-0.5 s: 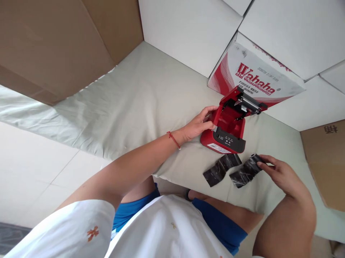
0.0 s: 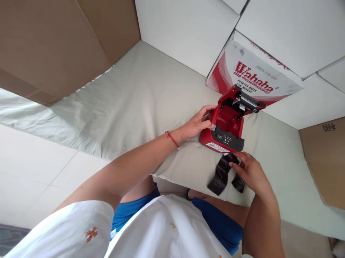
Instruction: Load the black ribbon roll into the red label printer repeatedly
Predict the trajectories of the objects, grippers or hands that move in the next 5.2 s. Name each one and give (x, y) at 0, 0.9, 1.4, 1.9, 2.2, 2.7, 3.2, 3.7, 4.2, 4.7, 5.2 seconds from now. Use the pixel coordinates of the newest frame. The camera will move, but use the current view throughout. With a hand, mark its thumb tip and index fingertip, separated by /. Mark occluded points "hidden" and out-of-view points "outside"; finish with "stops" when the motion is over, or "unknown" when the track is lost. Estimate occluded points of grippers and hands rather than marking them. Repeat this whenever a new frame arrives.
black ribbon roll: (224, 167) (230, 131) (230, 132) (230, 134) (227, 140) (226, 143) (235, 134) (235, 134) (235, 134) (227, 142) (227, 141)
left hand: (214, 127)/(218, 109) (215, 127)/(219, 110) (215, 128)/(219, 110) (216, 127)/(218, 111) (216, 146)/(227, 139) (214, 144)/(226, 140) (215, 145)/(227, 130) (213, 119)/(223, 112) (217, 126)/(220, 117) (213, 127)/(212, 101) (211, 128)/(212, 100)
right hand: (231, 162)/(228, 155) (230, 126)/(225, 122) (236, 127)/(230, 124) (225, 128)/(221, 131) (225, 124)/(224, 132) (274, 96)/(261, 98) (250, 132)/(239, 126) (252, 135)/(236, 127) (249, 137)/(235, 129) (234, 161)/(221, 149) (231, 155)/(220, 155)

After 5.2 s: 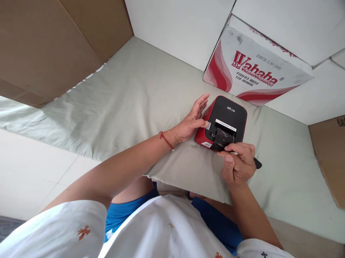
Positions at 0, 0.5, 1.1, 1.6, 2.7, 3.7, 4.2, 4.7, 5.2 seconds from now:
black ribbon roll: (257, 164) (257, 164) (257, 164) (257, 164) (244, 151) (236, 145) (228, 134) (228, 139) (226, 139)
black ribbon roll: (223, 140) (221, 134) (226, 133) (268, 144) (220, 173) stops
left hand: (208, 126)/(209, 95) (209, 127)/(213, 99) (210, 124)/(214, 104) (208, 113)/(212, 106) (191, 112)/(194, 110) (219, 154)/(233, 144) (222, 148)/(222, 151) (221, 152)/(220, 158) (221, 158)/(224, 152)
right hand: (228, 155)/(216, 155) (249, 149)/(231, 146) (222, 126)/(220, 122) (271, 143)/(269, 138) (253, 154)/(251, 143) (221, 126)/(219, 128) (227, 119)/(223, 119) unknown

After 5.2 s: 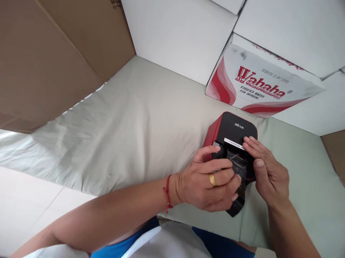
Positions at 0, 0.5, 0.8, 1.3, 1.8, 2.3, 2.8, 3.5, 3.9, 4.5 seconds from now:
black ribbon roll: (237, 162) (240, 149) (240, 149) (240, 149) (230, 166) (230, 164) (229, 166) (230, 163) (231, 156) (231, 153)
left hand: (236, 191)/(238, 181) (216, 149)/(233, 136) (217, 149)/(230, 143) (215, 137)/(223, 131) (218, 139)/(221, 128) (220, 138)/(224, 138) (222, 141)/(222, 138) (214, 138)/(213, 109) (210, 143)/(211, 107) (213, 145)/(217, 112)
right hand: (253, 162)/(245, 146) (248, 162)/(242, 151) (246, 163)/(239, 154) (247, 167)/(241, 156) (235, 185)/(230, 166) (234, 183)/(228, 166) (231, 182)/(228, 167) (235, 189)/(226, 173) (234, 187)/(227, 178) (255, 139)/(245, 145)

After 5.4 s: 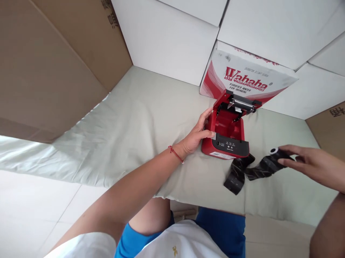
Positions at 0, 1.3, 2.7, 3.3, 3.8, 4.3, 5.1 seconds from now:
black ribbon roll: (271, 161) (271, 171) stops
black ribbon roll: (238, 171) (229, 142) (233, 149) (233, 149) (229, 151) (228, 151) (229, 143)
left hand: (213, 135)/(214, 107) (214, 126)/(215, 109) (222, 158)/(231, 130) (214, 129)/(220, 124) (211, 136)/(207, 109) (211, 135)/(209, 110) (211, 126)/(211, 117)
right hand: (276, 156)/(273, 155) (227, 133)/(224, 135) (242, 141)/(233, 129) (244, 141)/(230, 131) (241, 161)/(226, 149) (235, 159)/(223, 152) (223, 132)/(219, 129)

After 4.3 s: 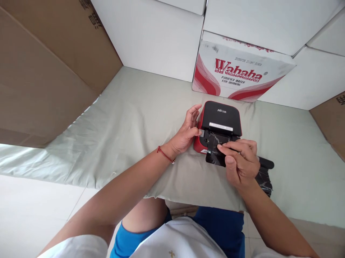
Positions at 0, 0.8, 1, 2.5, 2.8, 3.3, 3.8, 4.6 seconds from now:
red and black label printer: (218, 128) (215, 123) (215, 123) (215, 123) (215, 123) (215, 123) (217, 121) (218, 127)
black ribbon roll: (264, 170) (264, 170) (264, 170) (240, 148) (221, 132) (218, 137) (222, 142) (216, 141)
black ribbon roll: (217, 148) (223, 139) (220, 138) (213, 184) stops
left hand: (203, 132)/(201, 106) (202, 122)/(203, 113) (201, 121)/(203, 114) (200, 117)/(202, 117) (200, 117)/(203, 117) (207, 143)/(214, 127) (225, 159)/(227, 155) (209, 141)/(219, 120)
right hand: (226, 156)/(214, 149) (218, 128)/(214, 125) (218, 127)/(216, 125) (245, 145)/(245, 134) (219, 127)/(216, 123) (215, 126)/(212, 131) (246, 77)/(239, 76) (223, 131)/(218, 120)

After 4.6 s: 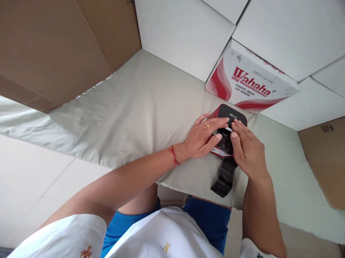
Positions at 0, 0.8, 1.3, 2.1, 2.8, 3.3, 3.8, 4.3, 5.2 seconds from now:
black ribbon roll: (225, 140) (224, 142) (226, 143) (224, 139) (227, 134) (263, 149) (244, 180) stops
black ribbon roll: (225, 176) (225, 176) (225, 176) (225, 176) (225, 176) (225, 176) (227, 172) (240, 147) (227, 142)
left hand: (219, 139)/(232, 122) (214, 130)/(224, 123) (214, 129)/(213, 107) (215, 132)/(216, 107) (215, 129)/(217, 112) (216, 129)/(217, 112) (215, 128)/(216, 112) (215, 128)/(217, 113) (214, 127)/(218, 115)
right hand: (232, 133)/(226, 123) (239, 150)/(220, 146) (242, 152)/(222, 154) (239, 149)/(224, 157) (226, 131)/(222, 127) (266, 151)/(264, 143) (236, 163)/(234, 156) (250, 153)/(247, 143) (226, 129)/(221, 132)

